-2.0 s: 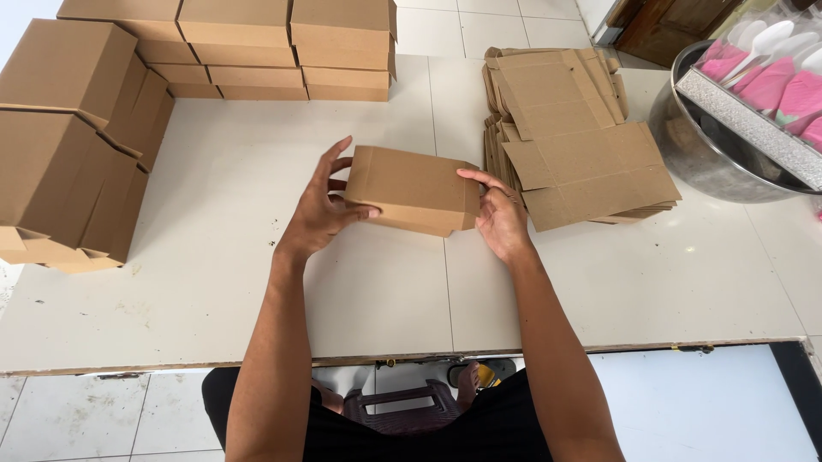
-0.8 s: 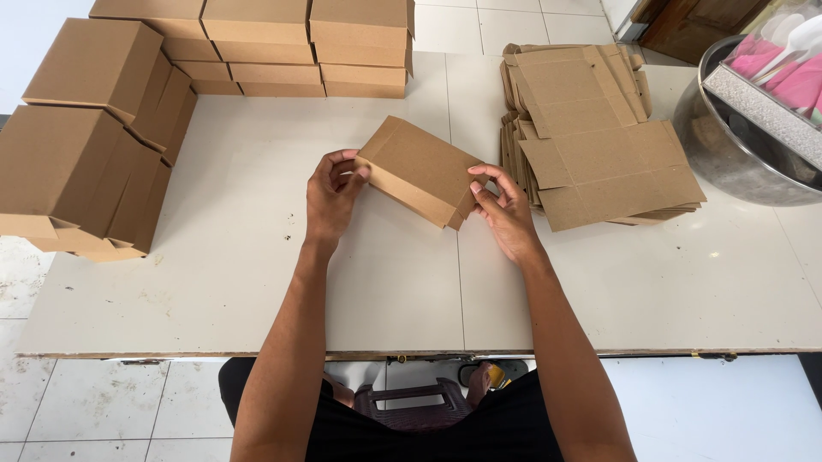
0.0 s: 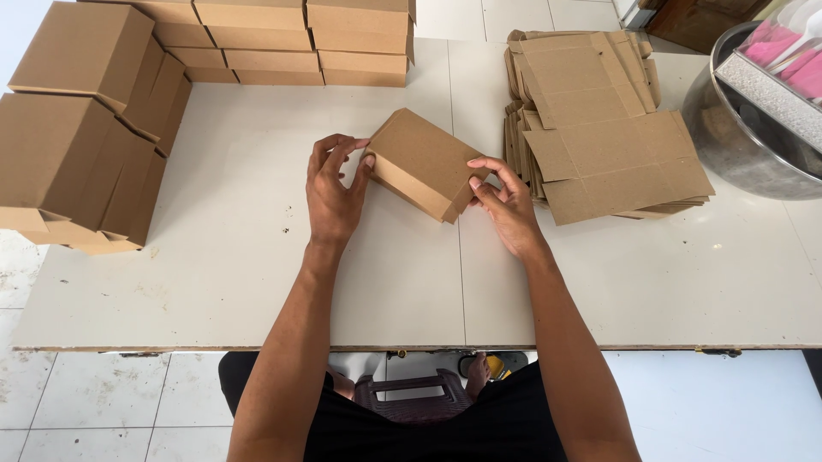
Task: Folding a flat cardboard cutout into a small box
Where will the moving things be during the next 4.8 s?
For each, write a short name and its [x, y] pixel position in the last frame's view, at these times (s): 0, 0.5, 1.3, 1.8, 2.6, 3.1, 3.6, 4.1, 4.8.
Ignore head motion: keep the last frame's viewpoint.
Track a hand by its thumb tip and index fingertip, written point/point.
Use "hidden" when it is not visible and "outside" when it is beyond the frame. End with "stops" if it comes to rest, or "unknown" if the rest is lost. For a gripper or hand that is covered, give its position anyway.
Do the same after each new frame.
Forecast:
left hand: [370, 159]/[366, 143] [431, 213]/[399, 141] [407, 181]/[395, 142] [380, 182]/[375, 152] [384, 177]/[382, 166] [381, 182]/[372, 159] [388, 193]/[387, 127] [399, 184]/[411, 163] [403, 183]/[415, 153]
right hand: [472, 180]/[472, 163] [461, 190]/[465, 168] [446, 196]/[456, 151] [448, 210]/[453, 159] [455, 200]/[451, 151] [453, 199]/[453, 150] [457, 185]/[453, 140] [455, 186]/[448, 152] [450, 186]/[442, 156]

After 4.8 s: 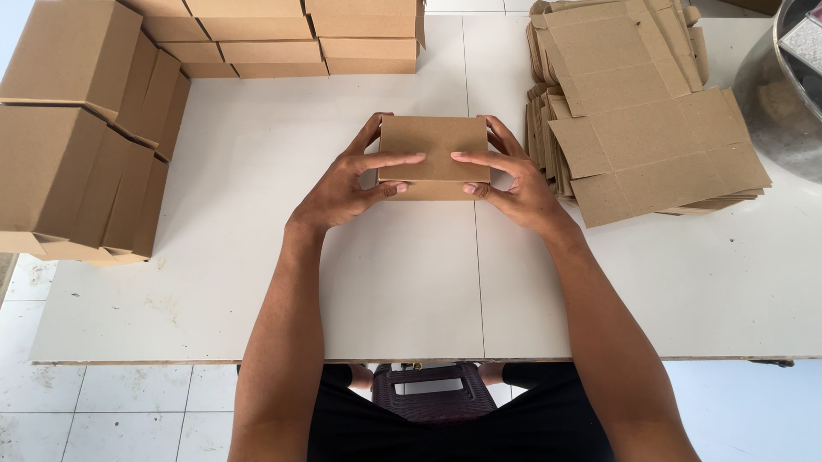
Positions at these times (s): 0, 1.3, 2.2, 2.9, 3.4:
left hand: [413, 187]/[425, 155] [411, 193]/[416, 145] [399, 200]/[405, 147] [397, 161]/[406, 137] [395, 159]/[406, 136]
right hand: [465, 189]/[455, 156] [462, 189]/[458, 149] [473, 209]/[467, 158] [450, 189]/[460, 147] [448, 185]/[454, 148]

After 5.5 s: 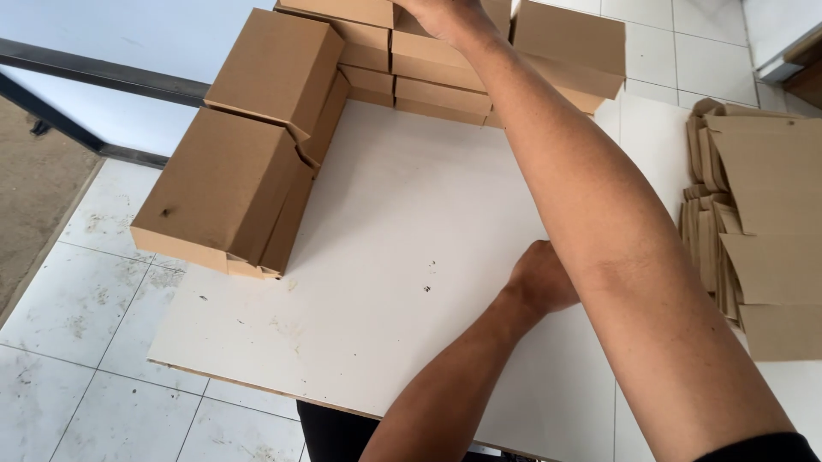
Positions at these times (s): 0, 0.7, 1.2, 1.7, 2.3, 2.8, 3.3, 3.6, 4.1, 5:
flat cardboard cutout: [777, 231] [777, 231] [777, 231] [777, 231] [777, 231] [776, 229] [620, 288] [576, 286] [533, 279] [524, 275]
left hand: [578, 280]/[571, 286] [565, 276]/[568, 281] [565, 278]/[567, 284] [596, 265]/[578, 268] [609, 255]/[593, 256] [611, 258]/[603, 273] [556, 216]/[573, 228] [565, 224]/[578, 236] [618, 255]/[612, 250] [638, 306]/[630, 286]

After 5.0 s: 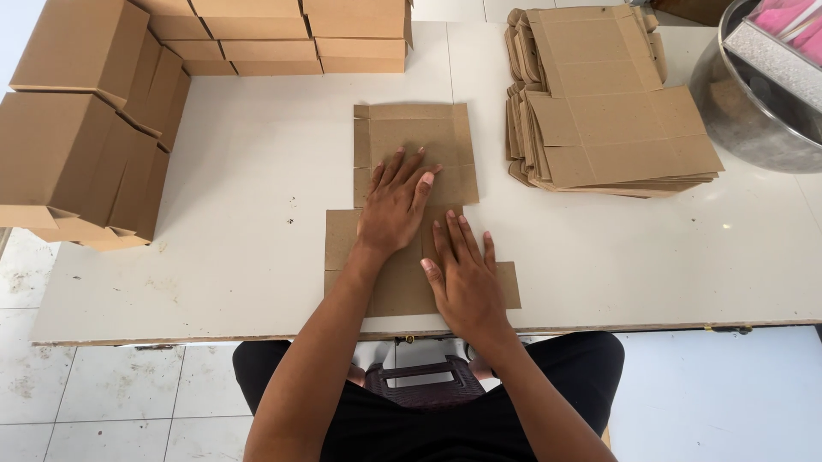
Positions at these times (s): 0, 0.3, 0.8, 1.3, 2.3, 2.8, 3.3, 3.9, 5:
left hand: [430, 175]/[440, 169] [434, 193]/[440, 167] [432, 193]/[440, 167] [416, 186]/[433, 166] [430, 202]/[434, 173] [454, 224]/[442, 175] [444, 202]/[439, 168] [445, 192]/[443, 156] [444, 193]/[440, 157]
right hand: [423, 260]/[434, 223] [425, 245]/[444, 210] [428, 248]/[451, 209] [435, 294]/[456, 251] [473, 277]/[489, 246] [478, 297]/[519, 257] [432, 313]/[432, 272] [433, 312]/[450, 263] [409, 358]/[405, 315]

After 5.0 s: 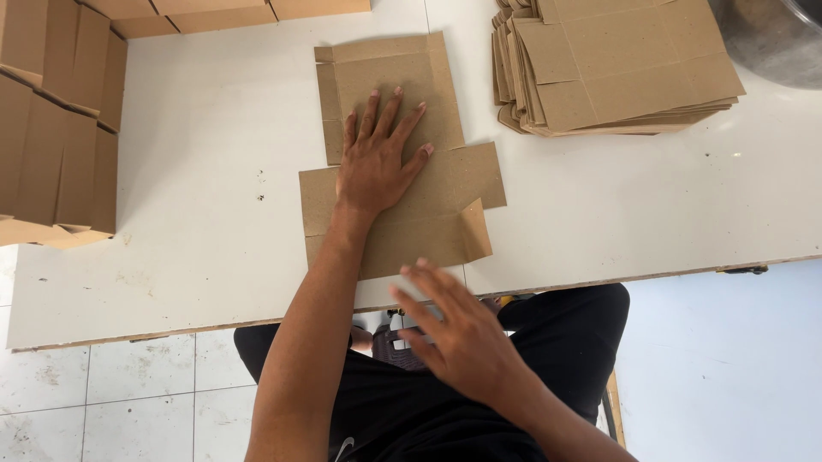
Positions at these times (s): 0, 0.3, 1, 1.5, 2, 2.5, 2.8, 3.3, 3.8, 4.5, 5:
left hand: [428, 147]/[420, 105] [429, 146]/[422, 108] [400, 134]/[407, 102] [401, 136]/[407, 102] [401, 135]/[407, 103] [400, 137]/[408, 104] [399, 136]/[407, 103] [392, 120]/[398, 81] stops
right hand: [400, 333]/[392, 288] [457, 236]/[460, 222] [415, 162]/[421, 127] [417, 166]/[422, 126] [417, 201]/[425, 159] [432, 161]/[437, 121] [437, 121]/[454, 91] [401, 91]/[413, 56] [403, 118]/[416, 77] [411, 162]/[424, 122] [429, 104]/[430, 76]

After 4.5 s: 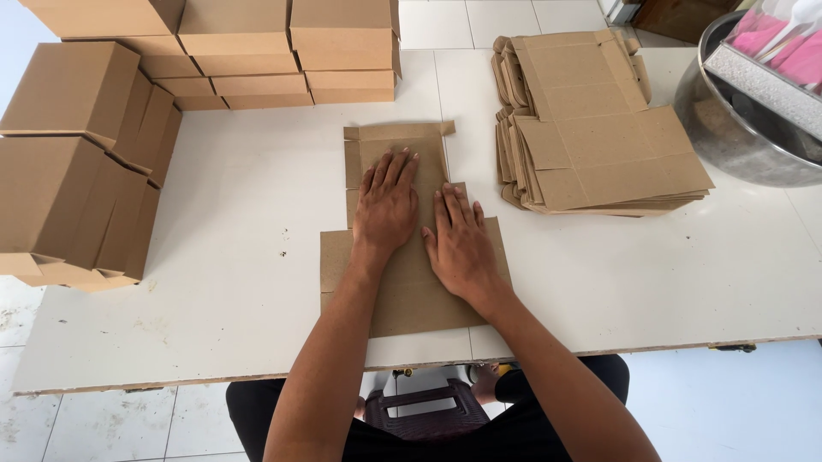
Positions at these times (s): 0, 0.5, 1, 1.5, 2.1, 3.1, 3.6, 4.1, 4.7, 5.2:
flat cardboard cutout: [408, 225] [410, 225] [407, 226] [406, 226] [406, 227] [366, 225] [360, 213] [355, 211] [348, 209] [344, 211]
left hand: [408, 191]/[417, 160] [408, 191]/[416, 163] [407, 187]/[415, 159] [406, 186]/[415, 158] [411, 199]/[414, 174] [390, 215]/[402, 228] [414, 214]/[411, 181] [411, 212]/[408, 179] [405, 222]/[402, 180] [397, 219]/[382, 174]
right hand: [424, 229]/[437, 196] [442, 180]/[443, 157] [441, 149]/[448, 123] [426, 151]/[431, 123] [421, 158]/[420, 135] [459, 161]/[470, 133] [440, 169]/[438, 164] [421, 184]/[434, 153] [421, 267]/[435, 223] [405, 333]/[409, 285]

